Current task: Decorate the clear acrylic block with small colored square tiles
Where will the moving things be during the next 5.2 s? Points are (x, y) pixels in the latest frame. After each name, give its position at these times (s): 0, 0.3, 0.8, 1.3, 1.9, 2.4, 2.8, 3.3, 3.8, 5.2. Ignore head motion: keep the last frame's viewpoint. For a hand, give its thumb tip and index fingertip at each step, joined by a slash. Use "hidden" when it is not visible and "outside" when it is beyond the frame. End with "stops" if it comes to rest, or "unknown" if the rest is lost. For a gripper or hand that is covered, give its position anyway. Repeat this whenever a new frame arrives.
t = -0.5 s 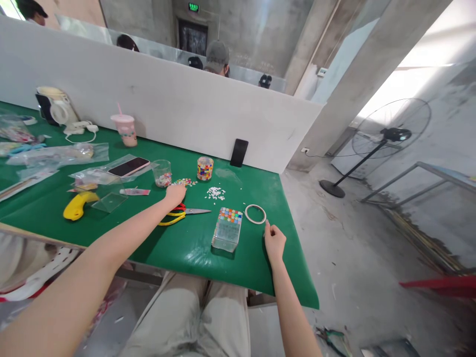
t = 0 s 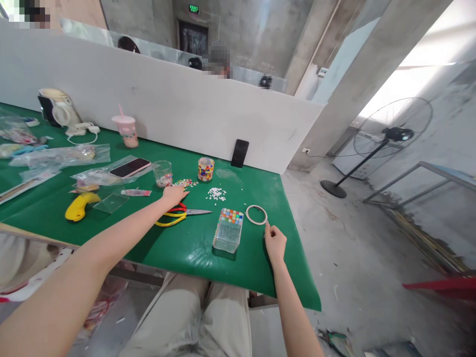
white double-sided tape roll: (257, 215) (257, 215) (257, 215) (256, 214) (254, 213) (245, 224) (240, 232) (244, 240) (244, 249) (245, 252)
left hand: (187, 196)/(185, 191) (187, 198)/(186, 193) (185, 197)/(183, 192) (193, 190)/(190, 188) (217, 201)/(217, 205) (217, 208)/(219, 208) (225, 227)/(236, 219) (226, 235)/(236, 222) (230, 255)/(235, 243) (235, 269)/(242, 250)
right hand: (265, 225)/(267, 221) (265, 225)/(268, 222) (265, 225)/(268, 221) (253, 223)/(257, 216) (254, 213)/(254, 215) (251, 237)/(250, 242) (249, 243)/(247, 249) (261, 244)/(256, 253) (262, 248)/(259, 260) (253, 248)/(259, 265)

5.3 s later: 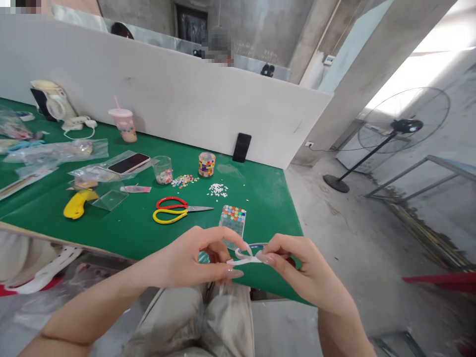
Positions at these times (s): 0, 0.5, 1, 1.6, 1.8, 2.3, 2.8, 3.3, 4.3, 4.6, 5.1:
white double-sided tape roll: (249, 255) (249, 255) (246, 248) (238, 236) (236, 236) (270, 220) (256, 220) (264, 217) stops
small pink square tile: hidden hidden hidden hidden hidden hidden hidden (253, 222) (276, 246) (284, 254) (283, 251)
left hand: (238, 272)/(247, 254) (239, 271)/(248, 259) (234, 244)/(244, 245) (232, 223)/(228, 213) (230, 219)/(226, 208) (209, 198)/(210, 184) (229, 216)/(247, 208) (263, 237)/(255, 223) (273, 271)/(285, 282) (278, 262)/(272, 277) (280, 247)/(261, 261)
right hand: (259, 252)/(264, 270) (254, 254)/(259, 270) (250, 246)/(255, 261) (249, 246)/(243, 255) (247, 246)/(240, 254) (269, 235)/(264, 236) (253, 226)/(249, 213) (261, 254)/(258, 236) (294, 271)/(273, 237) (294, 281)/(275, 230) (280, 274)/(274, 227)

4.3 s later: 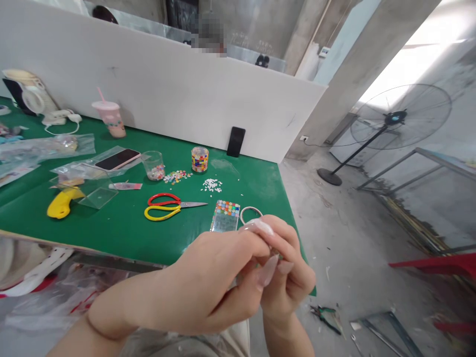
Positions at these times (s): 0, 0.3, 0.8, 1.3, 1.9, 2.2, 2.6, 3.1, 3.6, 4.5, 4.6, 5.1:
small pink square tile: (262, 239) (270, 248) (270, 244) (269, 241) (268, 240) (267, 240) (268, 238) (272, 242) (269, 241) (267, 236) stops
left hand: (259, 265)/(271, 276) (264, 256)/(258, 272) (266, 240)/(247, 256) (255, 253)/(257, 263) (250, 252)/(254, 261) (252, 248)/(255, 257) (250, 249)/(254, 259) (261, 249)/(258, 272) (267, 251)/(267, 268) (264, 244)/(267, 265) (264, 244)/(264, 266) (260, 240)/(264, 263)
right hand: (280, 264)/(258, 230) (279, 274)/(260, 224) (266, 268)/(259, 220) (277, 268)/(261, 218) (270, 264)/(262, 218) (268, 260)/(261, 218) (270, 253)/(261, 218) (275, 240)/(257, 231) (268, 236)/(255, 230) (269, 231)/(254, 225) stops

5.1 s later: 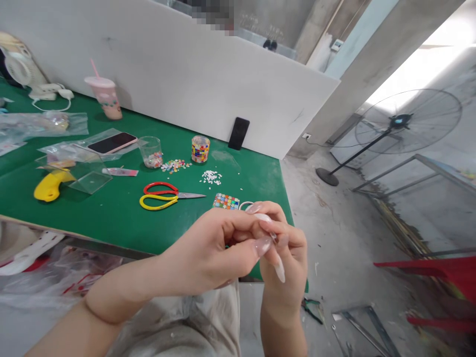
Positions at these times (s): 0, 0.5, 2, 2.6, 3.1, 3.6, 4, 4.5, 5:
small pink square tile: (274, 238) (273, 239) hidden hidden hidden (248, 155) stops
left hand: (267, 242)/(271, 269) (269, 245)/(270, 276) (246, 145)/(238, 167) (246, 151)/(231, 163) (249, 144)/(237, 160) (241, 166)/(240, 181) (239, 157)/(240, 174) (234, 172)/(233, 183) (239, 160)/(236, 177)
right hand: (276, 233)/(266, 226) (274, 235)/(264, 227) (244, 160)/(238, 154) (248, 156)/(237, 145) (249, 156)/(235, 150) (244, 154)/(241, 151) (251, 153)/(244, 155) (247, 153)/(241, 155) (250, 153)/(246, 156)

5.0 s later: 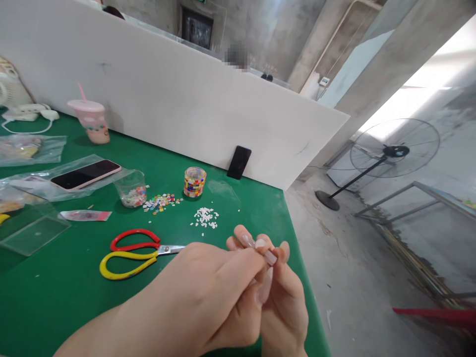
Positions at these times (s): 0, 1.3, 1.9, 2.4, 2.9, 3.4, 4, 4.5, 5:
small pink square tile: (270, 257) (276, 266) (288, 265) (283, 267) (281, 262) (281, 255) (280, 253) stops
left hand: (255, 263)/(249, 293) (281, 240)/(261, 278) (286, 281)/(286, 313) (281, 286)/(265, 310) (275, 272)/(262, 304) (277, 266)/(260, 298) (278, 268)/(268, 294) (276, 262)/(268, 296) (274, 243)/(281, 308)
right hand: (275, 249)/(267, 253) (291, 272)/(263, 259) (297, 262)/(277, 255) (289, 258)/(268, 258) (286, 257)/(271, 259) (292, 247)/(267, 251) (292, 242)/(268, 247) (295, 245)/(272, 250) (294, 238)/(267, 249)

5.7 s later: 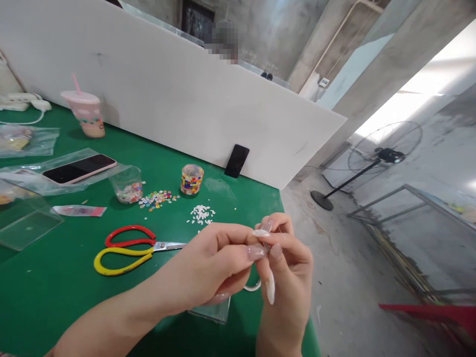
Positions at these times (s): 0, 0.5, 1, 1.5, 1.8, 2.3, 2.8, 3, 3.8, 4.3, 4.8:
small pink square tile: (266, 248) (261, 245) (270, 237) (283, 230) (266, 228) (213, 272) (202, 273) (205, 271) hidden hidden hidden
small white tape backing scrap: hidden (260, 246) (263, 244) (223, 198) hidden hidden hidden hidden hidden hidden hidden
left hand: (260, 249)/(258, 282) (257, 248)/(254, 274) (258, 255)/(252, 277) (219, 203)/(215, 218) (208, 206)/(203, 206) (208, 211)/(207, 204) (210, 219)/(207, 214) (211, 220)/(207, 215) (218, 223)/(203, 232) (212, 278)/(193, 288) (211, 283)/(199, 294)
right hand: (271, 240)/(260, 241) (263, 237)/(253, 237) (277, 227)/(269, 235) (281, 222)/(283, 232) (270, 220)/(261, 228) (221, 274)/(211, 271) (203, 275)/(197, 272) (202, 277)/(199, 272) (235, 274)/(237, 262) (248, 273)/(241, 248) (243, 265)/(230, 250)

